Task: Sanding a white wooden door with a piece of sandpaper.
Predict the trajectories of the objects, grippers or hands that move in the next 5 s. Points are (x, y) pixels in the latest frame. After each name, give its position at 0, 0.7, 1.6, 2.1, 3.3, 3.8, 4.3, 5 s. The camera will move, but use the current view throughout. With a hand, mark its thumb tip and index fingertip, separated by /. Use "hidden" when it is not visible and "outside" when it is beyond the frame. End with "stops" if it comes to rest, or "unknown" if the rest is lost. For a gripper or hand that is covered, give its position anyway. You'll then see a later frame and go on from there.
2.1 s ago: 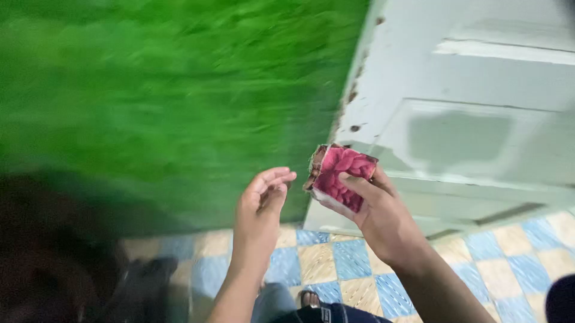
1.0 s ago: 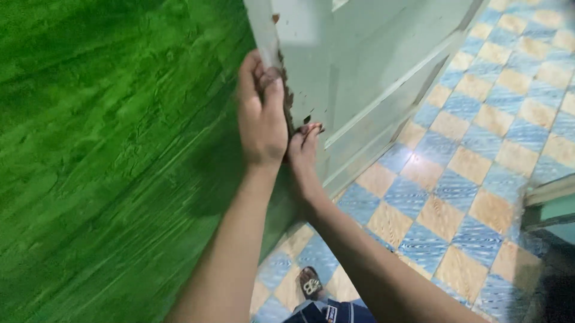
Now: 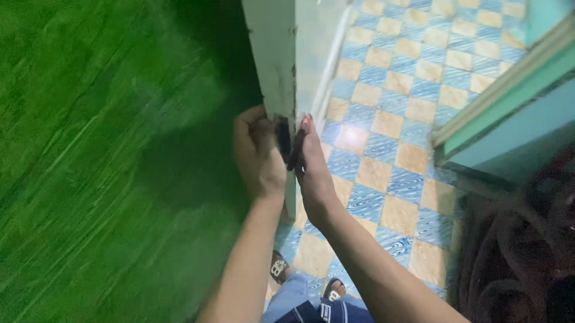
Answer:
red patterned sandpaper piece: (298, 142) (487, 36) hidden hidden outside outside outside (415, 107)
white wooden door: (295, 76) outside outside outside outside outside outside (423, 44)
left hand: (264, 123)/(267, 112) outside outside outside outside outside outside (384, 100)/(392, 65)
right hand: (315, 134)/(307, 116) (498, 43)/outside unknown

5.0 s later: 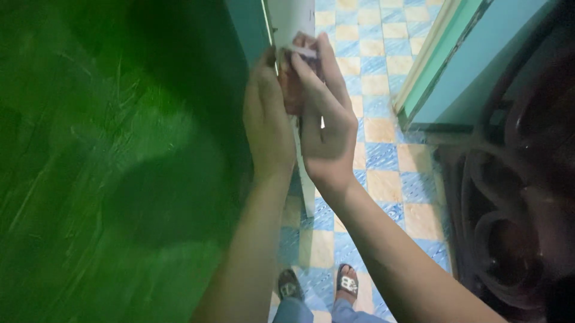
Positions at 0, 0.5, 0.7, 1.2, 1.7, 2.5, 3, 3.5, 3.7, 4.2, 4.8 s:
red patterned sandpaper piece: (296, 79) (296, 121) (296, 115) (308, 156) (310, 173) (310, 188) (314, 211) (319, 217) (318, 220) (314, 210) (311, 206)
white wooden door: (289, 22) (292, 75) stops
left hand: (268, 82)/(273, 49) (295, 124)/(286, 116) (293, 121)/(279, 116) (307, 157)/(294, 150) (313, 176)/(301, 172) (311, 189)/(300, 185) (315, 211)/(311, 215) (315, 216)/(320, 213) (317, 215)/(318, 214) (304, 210)/(308, 208) (305, 206)/(305, 205)
right hand: (310, 94)/(296, 66) (307, 145)/(304, 111) (307, 121)/(311, 111) (322, 158)/(324, 152) (318, 173)/(325, 168) (316, 188)/(321, 184) (319, 210)/(321, 207) (318, 220)/(319, 213) (319, 218)/(317, 213) (320, 207)/(318, 203) (318, 204)/(318, 198)

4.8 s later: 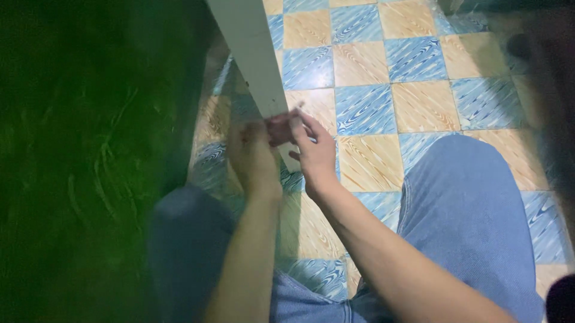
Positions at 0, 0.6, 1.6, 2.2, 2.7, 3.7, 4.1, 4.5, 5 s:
red patterned sandpaper piece: (279, 127) (288, 153) (221, 153) (236, 170) (178, 115) outside outside outside outside
white wooden door: (252, 54) (235, 93) (180, 105) (174, 121) (161, 99) (114, 10) outside outside outside
left hand: (258, 122)/(260, 122) (268, 111)/(213, 88) (185, 130)/(123, 116) (171, 138)/(117, 127) (170, 131)/(115, 118) outside outside outside outside
right hand: (295, 121)/(296, 113) (291, 149)/(283, 151) (225, 144)/(217, 133) (233, 163)/(227, 172) (189, 103)/(158, 98) outside outside outside outside

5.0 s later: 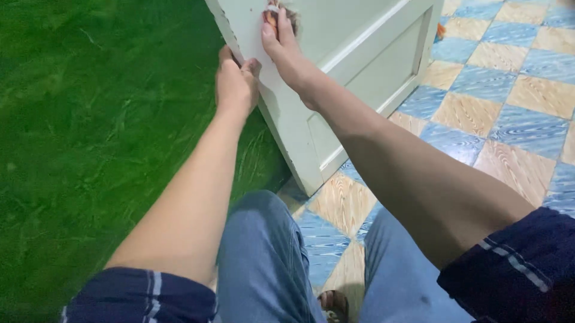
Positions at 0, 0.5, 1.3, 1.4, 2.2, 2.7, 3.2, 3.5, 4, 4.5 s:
red patterned sandpaper piece: (279, 22) outside outside outside outside outside outside outside (306, 27) (354, 7)
white wooden door: (337, 54) (319, 19) outside (309, 3) outside outside (352, 5) (336, 7) (360, 13) (354, 9)
left hand: (253, 60)/(238, 47) (243, 25)/(239, 27) (257, 37)/(234, 27) (253, 38)/(232, 25) (247, 28)/(220, 36) (242, 40)/(212, 46) (250, 35)/(217, 49) (238, 51)/(224, 78) (252, 35)/(218, 46) (255, 41)/(214, 53)
right hand: (265, 26)/(283, 3) (240, 1)/outside outside (260, 8)/outside outside outside (310, 29)/outside outside (299, 42)/(305, 32) (347, 15)/(362, 2)

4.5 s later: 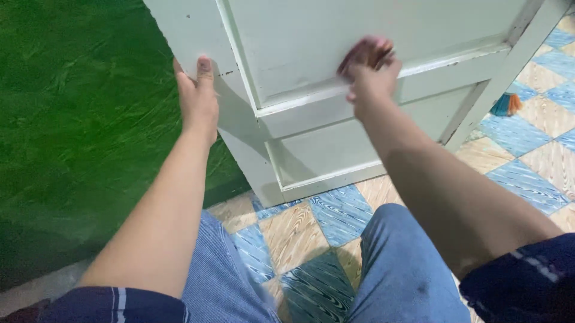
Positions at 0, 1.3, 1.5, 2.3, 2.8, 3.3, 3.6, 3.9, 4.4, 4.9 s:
red patterned sandpaper piece: (364, 57) (387, 100) (319, 102) (316, 121) (244, 113) (273, 155) (328, 127) (335, 126) (280, 170) (334, 132)
white wooden door: (350, 63) (342, 85) (336, 88) (327, 87) (329, 88) (321, 103) (325, 105) (318, 107) (314, 127) (321, 112)
left hand: (204, 59)/(178, 50) (205, 64)/(183, 53) (199, 66)/(179, 55) (200, 65)/(182, 50) (201, 71)/(190, 55) (189, 81)/(187, 65) (191, 76)/(189, 60) (192, 77)/(186, 61) (200, 88)/(197, 84) (200, 79)/(189, 64)
right hand: (349, 63)/(378, 55) (373, 87)/(390, 85) (281, 103)/(316, 86) (297, 126)/(331, 114) (247, 140)/(249, 99) (281, 144)/(283, 142) (338, 124)/(339, 117) (345, 121)/(354, 120) (279, 166)/(281, 164) (339, 130)/(343, 123)

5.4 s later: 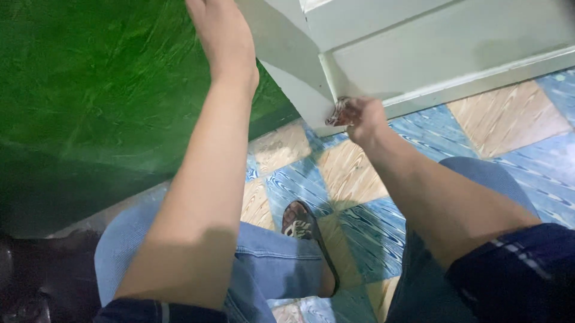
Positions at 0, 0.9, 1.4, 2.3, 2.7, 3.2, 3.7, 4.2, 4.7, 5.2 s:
red patterned sandpaper piece: (344, 112) (363, 95) (437, 75) (509, 8) (471, 45) (470, 67) (505, 6) outside (403, 9) outside
white wooden door: (395, 31) (393, 34) (390, 36) (422, 24) (409, 25) (394, 32) (406, 15) outside outside outside
right hand: (358, 97)/(348, 93) (370, 91)/(364, 89) (444, 62)/(438, 68) (510, 21)/outside (468, 46)/(489, 33) (475, 61)/(476, 60) outside outside (404, 5)/outside outside

